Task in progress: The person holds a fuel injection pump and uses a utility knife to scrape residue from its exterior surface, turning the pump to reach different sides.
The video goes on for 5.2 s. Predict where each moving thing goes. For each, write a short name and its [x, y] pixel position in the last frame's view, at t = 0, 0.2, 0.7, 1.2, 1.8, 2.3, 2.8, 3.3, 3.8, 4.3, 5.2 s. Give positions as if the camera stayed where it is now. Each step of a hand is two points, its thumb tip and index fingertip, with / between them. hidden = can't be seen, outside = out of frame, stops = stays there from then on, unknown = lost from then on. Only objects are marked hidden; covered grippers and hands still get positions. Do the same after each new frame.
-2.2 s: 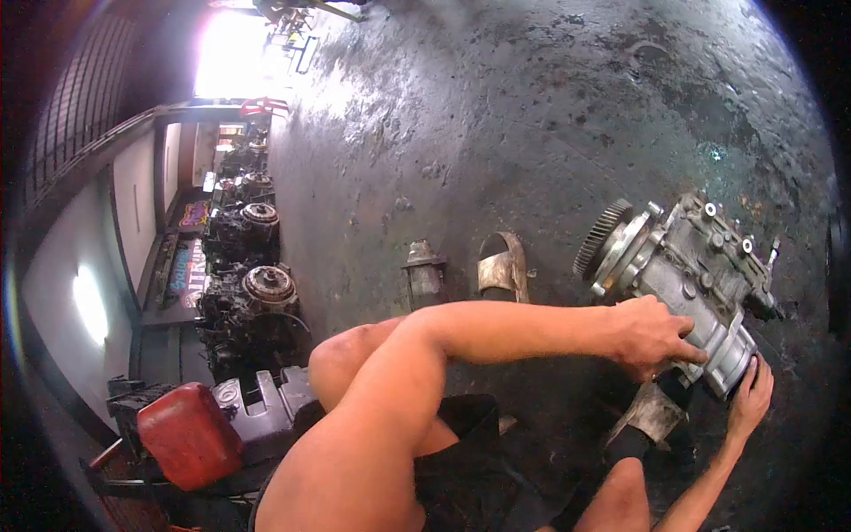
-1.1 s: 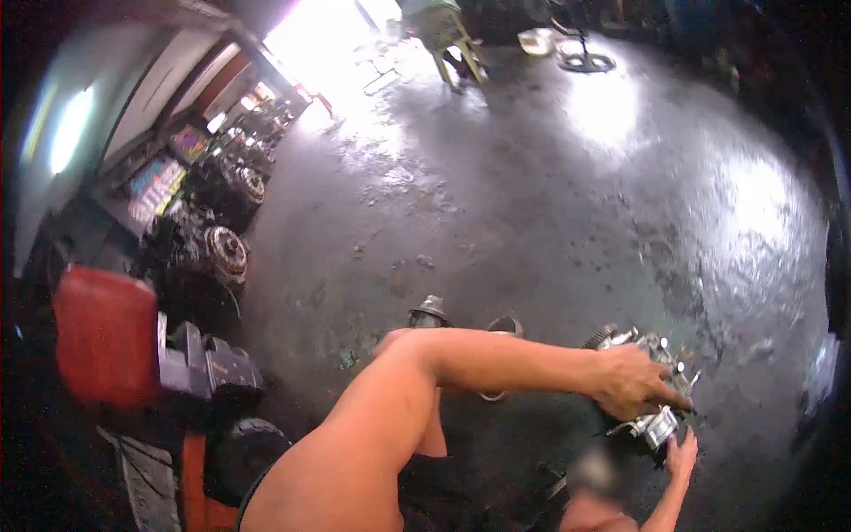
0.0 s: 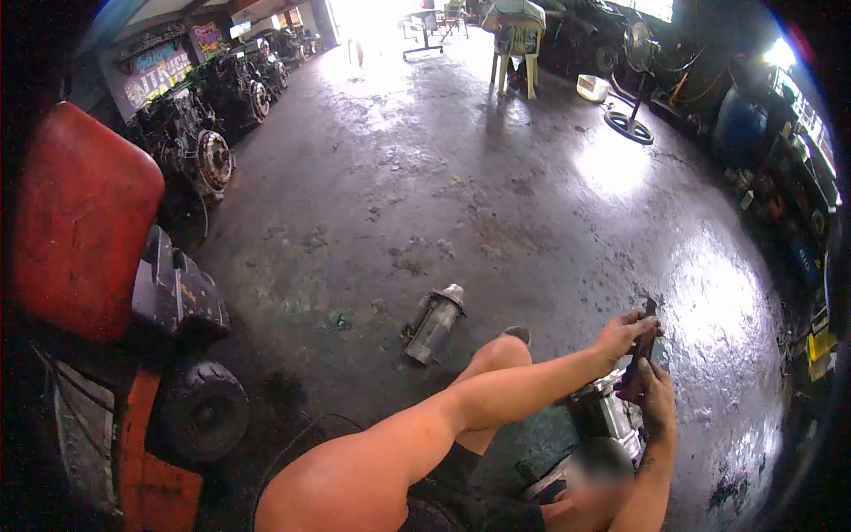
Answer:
right hand: [643, 355]/[631, 362] [654, 355]/[642, 364] [662, 360]/[655, 371] [662, 363]/[655, 371] [661, 364]/[655, 371] stops

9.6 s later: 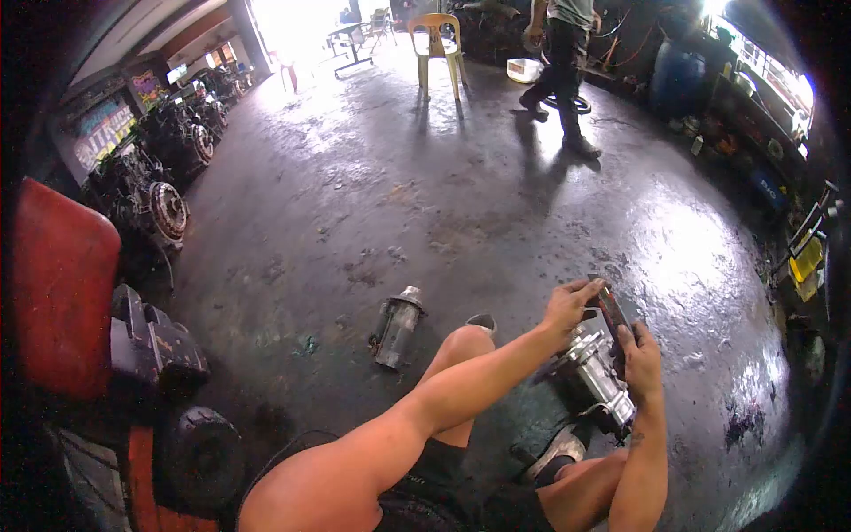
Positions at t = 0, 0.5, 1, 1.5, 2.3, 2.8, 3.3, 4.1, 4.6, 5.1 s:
black and orange utility knife: [614, 315] [614, 314] [614, 316] [613, 315] [613, 314] [623, 327] [642, 466] [623, 440] [624, 435] [627, 443]
left hand: [599, 277]/[604, 281] [599, 277]/[607, 281] [600, 279]/[607, 283] [599, 278]/[606, 283] [601, 274]/[606, 281] [614, 291]/[619, 291] [577, 329]/[572, 319] [590, 320]/[581, 324] stops
right hand: [619, 325]/[616, 329] [620, 324]/[617, 331] [619, 325]/[616, 334] [620, 325]/[616, 335] [621, 324]/[618, 328] [623, 345]/[634, 337] [635, 465]/[644, 462] [621, 443]/[630, 434] stops

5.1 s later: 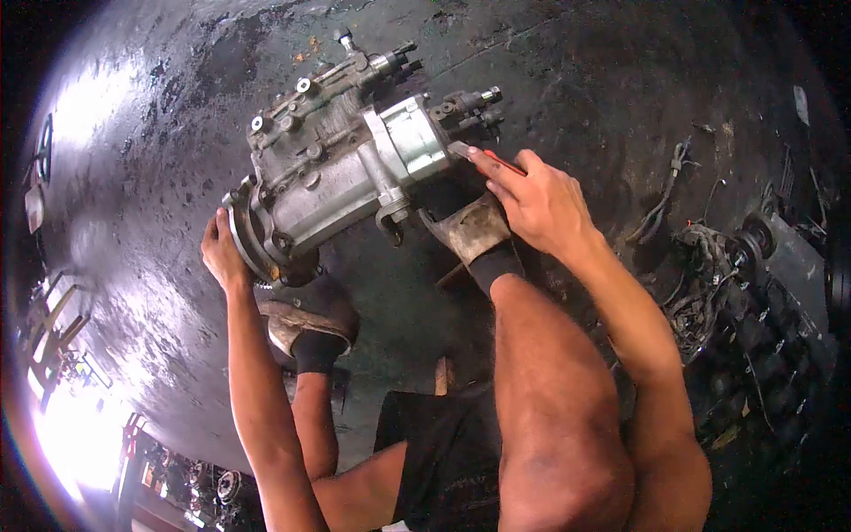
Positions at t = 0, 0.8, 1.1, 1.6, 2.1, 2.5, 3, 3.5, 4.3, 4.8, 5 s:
black and orange utility knife: [504, 164] [467, 148] [464, 146] [487, 156] [472, 142] [478, 151] [497, 157] [488, 146] [463, 142] [471, 155] [461, 143]
right hand: [493, 179]/[469, 144] [478, 166]/[459, 132] [475, 164]/[458, 129] [479, 175]/[459, 136] [476, 168]/[460, 130] [481, 178]/[460, 139] [505, 173]/[465, 141] [499, 166]/[463, 134] [472, 156]/[452, 126] [472, 183]/[446, 145] [462, 167]/[435, 128]

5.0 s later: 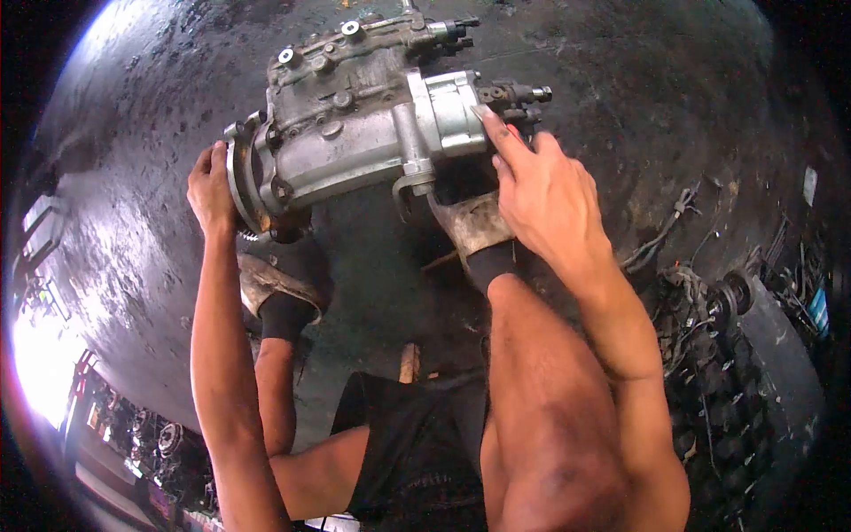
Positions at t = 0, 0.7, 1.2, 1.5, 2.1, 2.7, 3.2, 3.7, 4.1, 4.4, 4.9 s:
black and orange utility knife: [511, 132] [504, 133] [500, 152] [501, 125] [483, 99] [489, 101] [482, 101] [481, 102] [483, 106] [482, 105] [405, 128]
right hand: [504, 156]/[487, 108] [507, 145]/[492, 103] [495, 157]/[493, 114] [499, 128]/[494, 100] [493, 102]/[487, 93] [504, 107]/[491, 90] [499, 102]/[500, 98] [497, 106]/[487, 95] [491, 111]/[475, 85] [487, 107]/[472, 86] [423, 135]/[395, 104]

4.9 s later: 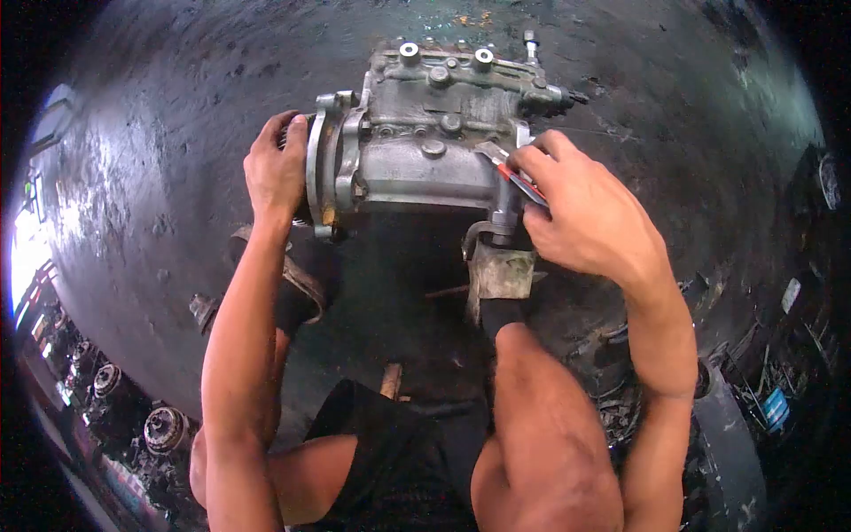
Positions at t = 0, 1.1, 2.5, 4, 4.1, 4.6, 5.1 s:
silver fuel injection pump: [440, 138] [413, 133] [436, 133] [434, 134] [435, 134] [435, 133] hidden
black and orange utility knife: [525, 188] [528, 175] [510, 214] [529, 166] [527, 166] [562, 136] [563, 145]
right hand: [541, 201]/[523, 161] [530, 193]/[538, 152] [499, 203]/[485, 178] [502, 170]/[491, 141] [500, 170]/[491, 140] [520, 123]/[535, 114] [516, 133]/[529, 128]

